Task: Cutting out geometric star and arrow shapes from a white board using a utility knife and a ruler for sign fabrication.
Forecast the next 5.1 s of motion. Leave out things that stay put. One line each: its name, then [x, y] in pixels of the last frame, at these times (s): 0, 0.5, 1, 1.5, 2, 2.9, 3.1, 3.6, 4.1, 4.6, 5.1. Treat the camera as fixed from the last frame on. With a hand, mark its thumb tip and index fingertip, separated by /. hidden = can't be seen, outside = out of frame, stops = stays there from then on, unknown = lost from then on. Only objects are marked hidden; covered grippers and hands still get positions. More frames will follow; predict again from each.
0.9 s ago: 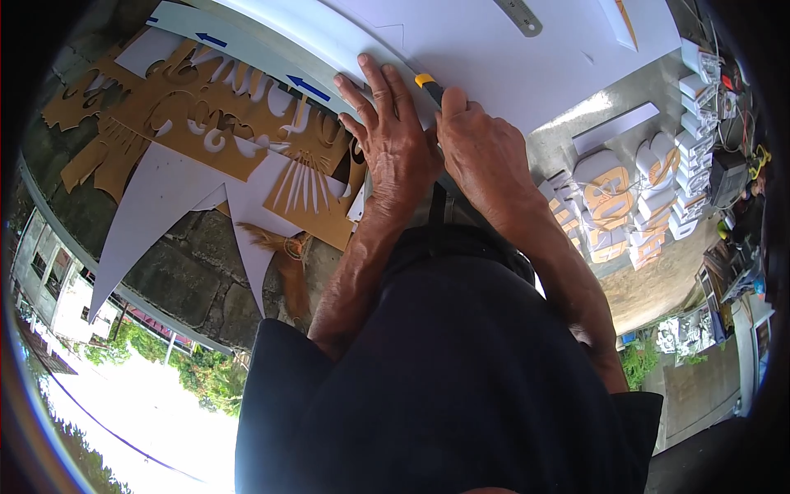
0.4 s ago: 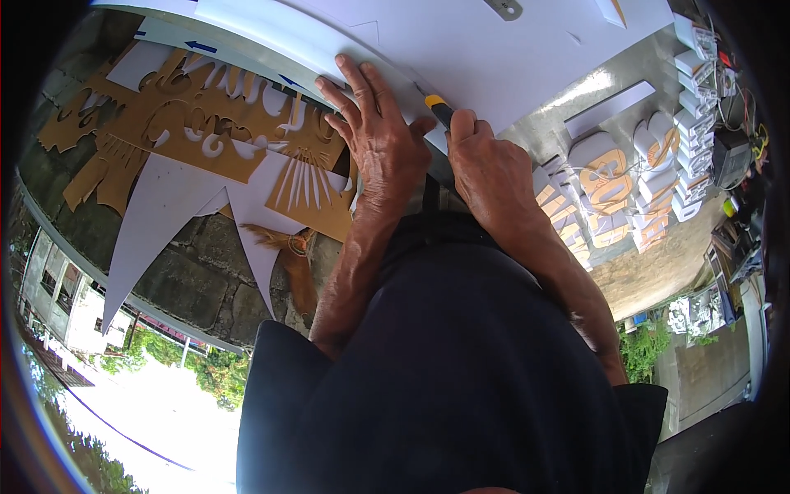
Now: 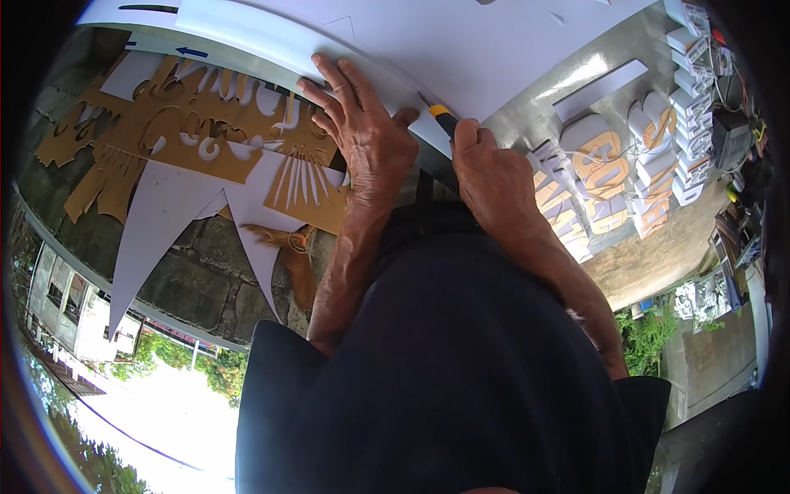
yellow and black utility knife: [442, 116] [460, 131] [464, 138] [470, 143] [487, 157] [395, 66] [389, 65] [387, 62] [385, 61] [387, 68] [454, 118]
long white board strip: [302, 48] [314, 53] [317, 55] [318, 55] [321, 53] [293, 44] [293, 45] [294, 46] [297, 46] [295, 44] [306, 47]
left hand: [410, 112]/[345, 63] [403, 111]/[342, 62] [402, 112]/[340, 63] [399, 111]/[340, 64] [400, 110]/[342, 62] [408, 96]/[348, 62] [408, 95]/[348, 63] [408, 94]/[351, 63] [404, 96]/[351, 59] [405, 102]/[349, 59] [411, 110]/[349, 60]
right hand: [467, 155]/[472, 136] [481, 172]/[488, 152] [486, 180]/[492, 156] [491, 184]/[497, 163] [504, 196]/[512, 179] [404, 96]/[427, 93] [400, 92]/[423, 89] [402, 91]/[427, 91] [401, 89]/[423, 89] [413, 103]/[423, 94] [475, 156]/[483, 142]

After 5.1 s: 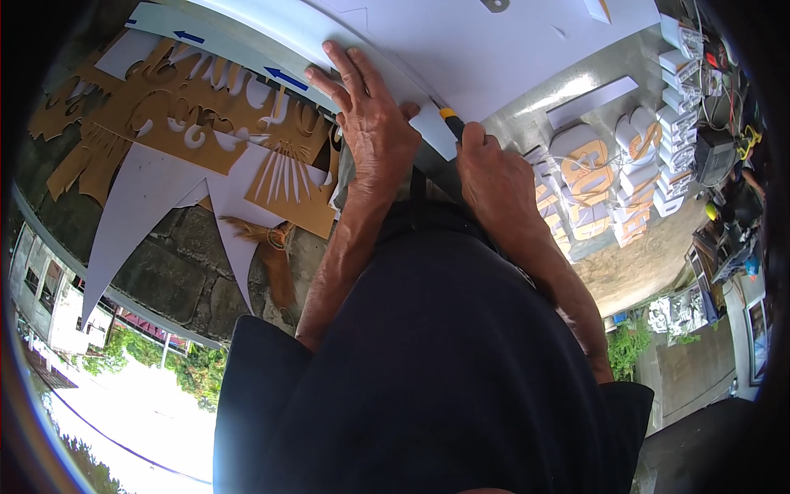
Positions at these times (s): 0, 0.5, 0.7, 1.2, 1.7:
yellow and black utility knife: [451, 119] [479, 155] [482, 157] [441, 129] [424, 131]
long white board strip: [315, 35] [316, 36] [319, 33] [333, 55] [320, 46]
left hand: [409, 108]/[356, 52] [401, 103]/[352, 51] [406, 102]/[354, 51] [400, 115]/[351, 68] [361, 93]/[358, 58]
right hand: [468, 157]/[476, 144] [494, 192]/[502, 178] [491, 193]/[502, 184] [432, 156]/[458, 137] [423, 160]/[450, 140]

